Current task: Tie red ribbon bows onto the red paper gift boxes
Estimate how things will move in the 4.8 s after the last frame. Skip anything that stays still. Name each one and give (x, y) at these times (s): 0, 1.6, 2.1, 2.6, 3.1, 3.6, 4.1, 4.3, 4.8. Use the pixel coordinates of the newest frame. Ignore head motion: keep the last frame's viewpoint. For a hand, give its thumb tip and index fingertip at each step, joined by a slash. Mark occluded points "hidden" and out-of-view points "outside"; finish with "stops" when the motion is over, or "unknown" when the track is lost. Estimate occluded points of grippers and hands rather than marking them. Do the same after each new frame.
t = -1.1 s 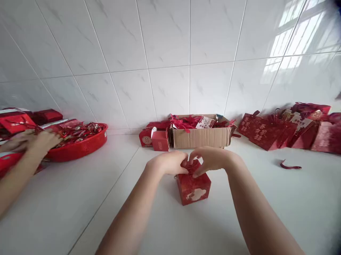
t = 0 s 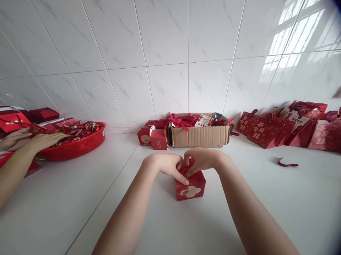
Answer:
red patterned gift box with beaded handle: (190, 182) (186, 177) (186, 170) stops
left hand: (190, 182)/(183, 174) (182, 185)/(183, 165) (181, 180)/(180, 154) (182, 180)/(177, 149) (180, 181)/(178, 161) (181, 181)/(178, 161) (183, 181)/(178, 159) (182, 181)/(178, 160) (185, 179)/(179, 159)
right hand: (190, 181)/(188, 167) (188, 187)/(177, 159) (188, 179)/(179, 146) (187, 179)/(179, 149) (188, 179)/(180, 149) (187, 180)/(180, 149) (188, 179)/(180, 149) (188, 179)/(179, 151) (187, 179)/(179, 152)

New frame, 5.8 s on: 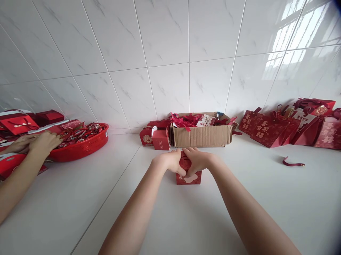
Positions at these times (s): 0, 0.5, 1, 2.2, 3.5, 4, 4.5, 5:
red patterned gift box with beaded handle: (189, 169) (189, 170) (185, 158) (188, 159) (188, 159) (187, 164) stops
long red satin ribbon: hidden hidden hidden (187, 128) hidden (230, 168) (217, 167) (215, 168)
left hand: (189, 180)/(180, 159) (187, 179)/(180, 159) (177, 158)/(177, 143) (189, 161)/(181, 142) (189, 161)/(184, 143) (189, 161)/(187, 147) (191, 154)/(190, 152) (190, 152)/(190, 152)
right hand: (190, 178)/(180, 152) (189, 178)/(180, 151) (186, 156)/(189, 138) (191, 127)/(186, 128) unknown

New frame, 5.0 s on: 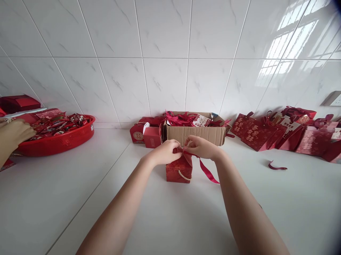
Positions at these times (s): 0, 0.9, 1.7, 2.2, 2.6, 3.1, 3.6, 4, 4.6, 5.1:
long red satin ribbon: (207, 171) (195, 166) (231, 130) (195, 160) (193, 163) (193, 163) (191, 167) (182, 155) (184, 151) (184, 150)
left hand: (183, 154)/(183, 153) (174, 136)/(172, 142) (175, 153)/(170, 151) (169, 150)/(173, 148) (168, 151)/(171, 149) (170, 151)/(172, 150) (171, 149)/(170, 151) (158, 128)/(158, 129) (166, 146)/(169, 142) (166, 155)/(169, 152)
right hand: (185, 150)/(186, 148) (181, 144)/(182, 148) (279, 100)/(278, 102) (177, 144)/(182, 149) (176, 148)/(181, 152) (176, 150)/(181, 154) (172, 150)/(174, 154) (186, 145)/(184, 145) (196, 159)/(197, 158) (203, 150)/(208, 153)

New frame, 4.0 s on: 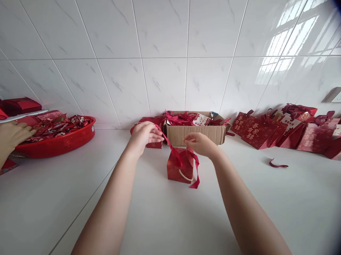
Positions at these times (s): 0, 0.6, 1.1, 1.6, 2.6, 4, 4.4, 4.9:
red patterned gift box with beaded handle: (180, 166) (180, 166) (180, 166) (180, 166) (180, 166) (183, 180) stops
left hand: (157, 127)/(157, 129) (166, 146)/(169, 141) (167, 155)/(169, 152) (157, 140)/(161, 140) (159, 128)/(162, 121) (166, 120)/(169, 111) (168, 120)/(155, 98) (162, 117)/(162, 115)
right hand: (186, 144)/(184, 144) (196, 158)/(197, 157) (203, 149)/(209, 152) (212, 137)/(209, 138) (200, 127)/(193, 122) (207, 114)/(201, 113) (205, 115)/(202, 111) (207, 113)/(204, 110)

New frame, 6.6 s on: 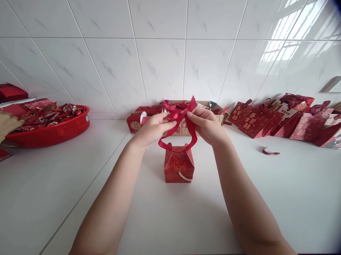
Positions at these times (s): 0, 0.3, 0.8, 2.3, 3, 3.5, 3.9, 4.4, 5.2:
long red satin ribbon: (180, 120) (181, 123) (177, 122) (179, 155) (179, 154) (179, 155) (180, 156) (183, 160) (188, 148)
left hand: (181, 122)/(183, 120) (173, 118)/(171, 118) (173, 115)/(178, 110) (136, 158)/(138, 155) (173, 157)/(166, 146) (173, 158)/(161, 162) (166, 152)/(150, 159) (167, 156)/(159, 157) (184, 144)/(180, 154)
right hand: (188, 112)/(185, 118) (186, 119)/(182, 124) (187, 120)/(178, 123) (227, 158)/(225, 163) (189, 152)/(194, 157) (193, 151)/(199, 161) (196, 152)/(200, 160) (197, 156)/(198, 162) (197, 150)/(190, 146)

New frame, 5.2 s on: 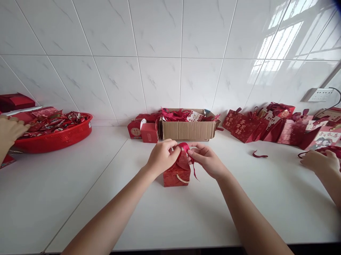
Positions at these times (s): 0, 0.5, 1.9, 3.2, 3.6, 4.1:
long red satin ribbon: (183, 150) (175, 155) (180, 154) (177, 157) stops
left hand: (180, 147)/(176, 156) (168, 152)/(164, 151) (186, 130)/(187, 136) (176, 156)/(173, 155) stops
right hand: (190, 151)/(185, 148) (180, 151)/(177, 154) (178, 155)/(176, 162) (179, 156)/(176, 156) (178, 158)/(176, 159) (177, 157)/(176, 164)

